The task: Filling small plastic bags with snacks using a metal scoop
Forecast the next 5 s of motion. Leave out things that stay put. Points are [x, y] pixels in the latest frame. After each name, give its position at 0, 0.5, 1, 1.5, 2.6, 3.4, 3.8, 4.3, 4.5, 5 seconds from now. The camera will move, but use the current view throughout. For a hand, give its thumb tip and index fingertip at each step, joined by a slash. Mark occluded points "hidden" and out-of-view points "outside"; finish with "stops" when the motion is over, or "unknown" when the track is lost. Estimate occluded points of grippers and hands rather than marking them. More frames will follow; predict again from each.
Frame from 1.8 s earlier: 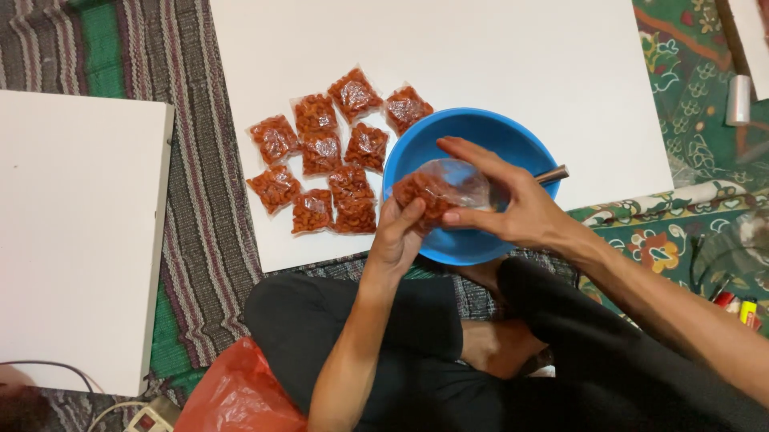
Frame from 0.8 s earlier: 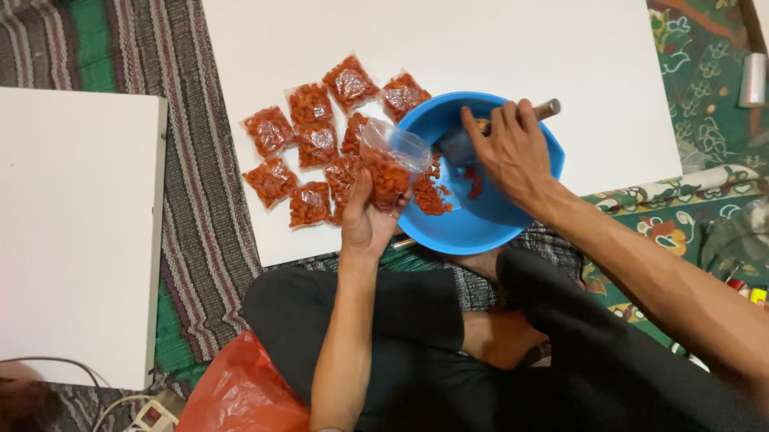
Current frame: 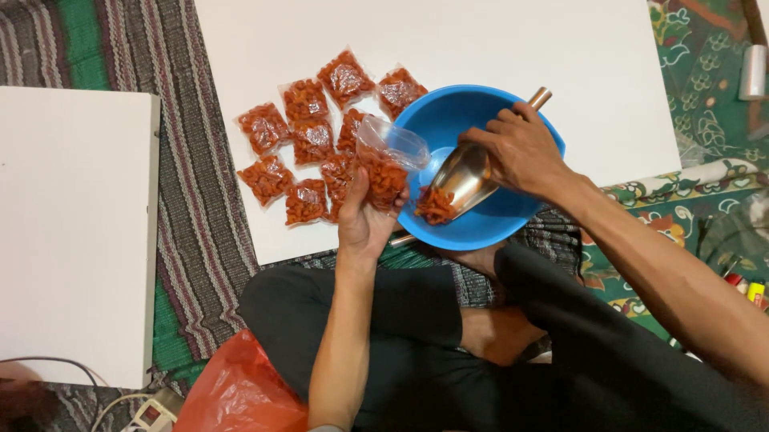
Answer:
open clear plastic bag of orange snacks: [388, 162] [410, 171] [440, 179] [442, 181] [406, 156] [432, 174] [390, 158] [423, 171] [428, 174] [430, 176]
metal scoop: [466, 175] [559, 119] [554, 117] [544, 120] [492, 166] [471, 186] [479, 171] [568, 120] [557, 125] [526, 131]
left hand: [358, 165]/[384, 165] [390, 179]/[399, 155] [416, 185]/[434, 167] [414, 187]/[436, 166] [381, 162]/[385, 138] [407, 179]/[407, 145] [362, 159]/[385, 153] [405, 177]/[409, 143] [410, 181]/[418, 150] [412, 182]/[430, 159]
right hand: [491, 152]/[476, 144] [594, 85]/[569, 58] [638, 66]/[586, 32] [656, 78]/[595, 33] [513, 149]/[508, 136] [485, 191]/[492, 170] [516, 168]/[513, 152] [615, 104]/[609, 77] [614, 92]/[605, 65] [602, 86]/[593, 40]

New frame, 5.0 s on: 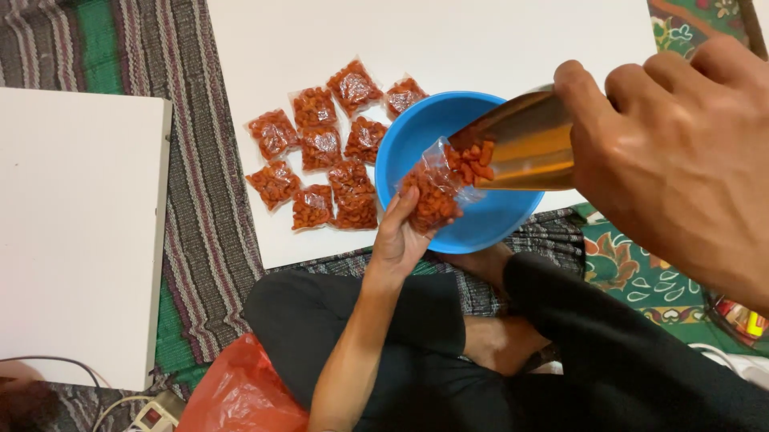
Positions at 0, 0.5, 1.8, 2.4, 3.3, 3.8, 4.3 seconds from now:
open clear plastic bag of orange snacks: [433, 188] [433, 185] [440, 190] [435, 194] [433, 200] [445, 205] [443, 204]
metal scoop: [524, 144] [554, 107] hidden hidden [451, 170] stops
left hand: [415, 194]/[432, 172] [410, 196]/[419, 158] [415, 198]/[429, 163] [410, 195]/[427, 162] [420, 204]/[434, 169] [428, 210]/[442, 169] [427, 214]/[437, 170]
right hand: [594, 104]/[585, 63] [666, 72]/[627, 35] [475, 173]/[480, 154] [472, 206]/[460, 194] [455, 201]/[455, 208] [468, 195]/[465, 186] [479, 191]/[474, 180]

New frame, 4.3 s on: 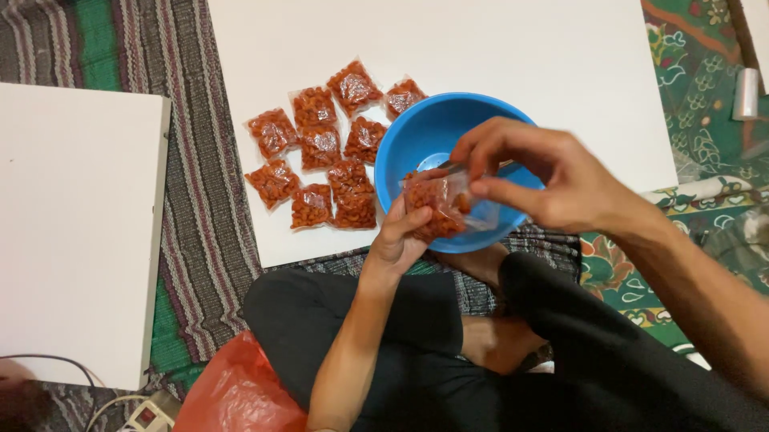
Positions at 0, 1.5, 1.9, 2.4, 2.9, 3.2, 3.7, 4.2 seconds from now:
open clear plastic bag of orange snacks: [445, 204] [391, 186] [384, 176] [364, 165] [418, 185] [427, 187] [429, 188] [402, 172]
metal scoop: [449, 168] [458, 201] [451, 191] [487, 174] [562, 146] [550, 144] [534, 140] [504, 155]
left hand: [428, 214]/[438, 170] [374, 194]/[372, 140] [371, 186]/[367, 139] [356, 180]/[347, 140] [405, 199]/[403, 157] [414, 199]/[419, 159] [409, 198]/[421, 163] [379, 188]/[392, 164]
right hand: [482, 191]/[477, 180] [485, 206]/[502, 209] [485, 188]/[490, 196] [521, 171]/[528, 173] [617, 121]/[610, 106] [628, 113]/[615, 98] [609, 122]/[615, 83] [546, 161]/[564, 134]

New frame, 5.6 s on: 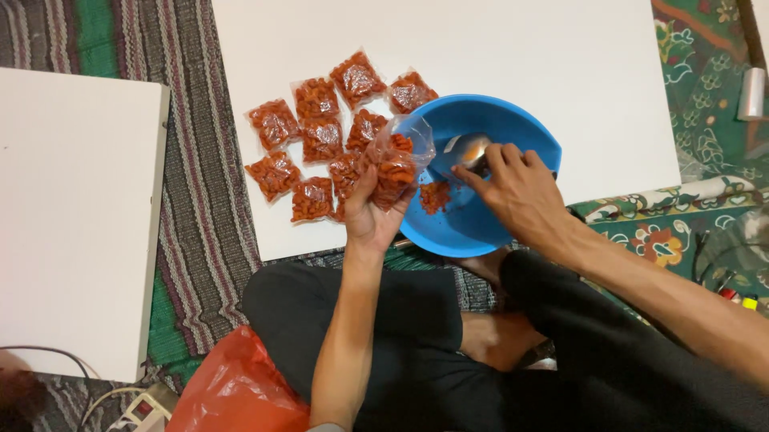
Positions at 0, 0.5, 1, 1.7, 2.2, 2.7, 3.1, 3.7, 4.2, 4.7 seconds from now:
open clear plastic bag of orange snacks: [396, 161] [396, 162] [397, 161] [398, 161] [399, 161] [404, 163] [407, 165] [414, 169] stops
metal scoop: [466, 154] [456, 165] [456, 166] [457, 199] [458, 200] [457, 192] [487, 176] [488, 179] [491, 163] [476, 170]
left hand: [369, 163]/[385, 155] [373, 162]/[387, 152] [373, 161]/[387, 152] [381, 167]/[389, 148] [382, 167]/[389, 151] [388, 169]/[392, 148] [392, 174]/[392, 142] [398, 177]/[397, 142] [408, 180]/[404, 142] [406, 180]/[401, 145]
right hand: [484, 178]/[461, 172] [473, 185]/[451, 180] [475, 188]/[454, 185] [478, 213]/[460, 212] [485, 207]/[465, 200] [487, 210]/[457, 198] [527, 188]/[504, 160] [517, 198]/[510, 168] [523, 190]/[515, 142] [503, 193]/[493, 147]

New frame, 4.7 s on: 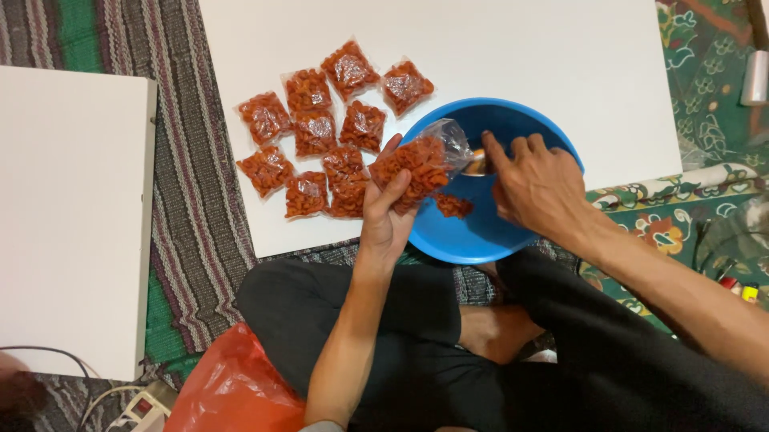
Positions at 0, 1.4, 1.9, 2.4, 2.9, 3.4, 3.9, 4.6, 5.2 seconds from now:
metal scoop: [476, 162] [468, 177] [461, 192] [487, 173] [490, 168] [487, 176] [466, 192] [461, 195] [454, 182]
left hand: [405, 174]/[399, 137] [400, 171]/[392, 138] [400, 172]/[393, 140] [403, 171]/[393, 140] [404, 171]/[392, 140] [407, 171]/[393, 140] [410, 176]/[392, 144] [411, 180]/[394, 146] [387, 173]/[387, 153]
right hand: [503, 186]/[494, 138] [496, 199]/[482, 160] [496, 205]/[475, 174] [515, 187]/[486, 149] [520, 181]/[488, 166] [525, 188]/[517, 159] [497, 185]/[505, 175] [480, 174]/[493, 189] [475, 178]/[482, 197]

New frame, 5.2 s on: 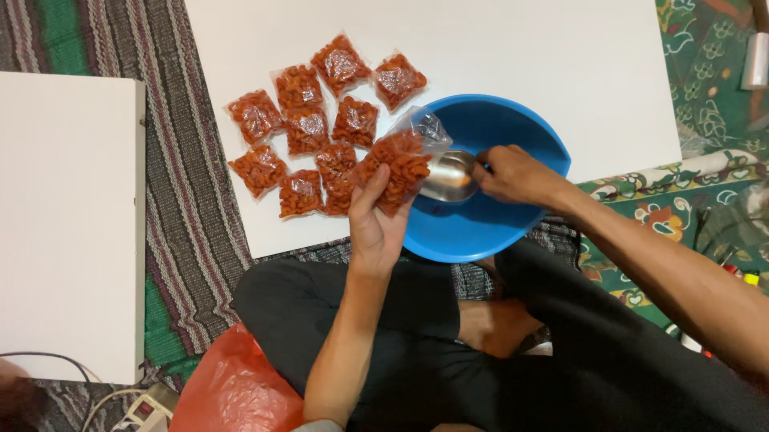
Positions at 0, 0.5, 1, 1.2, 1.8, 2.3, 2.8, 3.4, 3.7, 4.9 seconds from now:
open clear plastic bag of orange snacks: [400, 162] [378, 154] [403, 161] [413, 168] [424, 179] [394, 204] [385, 197] [427, 190] [419, 187] [418, 176]
metal scoop: [452, 176] [468, 165] [565, 138] [570, 139] [548, 149] [502, 147] [452, 176] hidden hidden [464, 169]
left hand: [383, 168]/[383, 148] [353, 155]/[357, 149] [389, 173]/[375, 127] [399, 181]/[393, 128] [407, 190]/[417, 133] [380, 191]/[400, 161] [358, 191]/[403, 141] [421, 203]/[424, 151] [421, 198]/[424, 146] [394, 191]/[407, 147]
right hand: [473, 172]/[481, 190] [505, 156]/[514, 177] [619, 123]/[611, 110] [633, 110]/[615, 95] [631, 107]/[623, 70] [554, 139]/[550, 106] [497, 178]/[477, 159] [449, 190]/[415, 162] [447, 200]/[417, 150] [486, 185]/[484, 177]

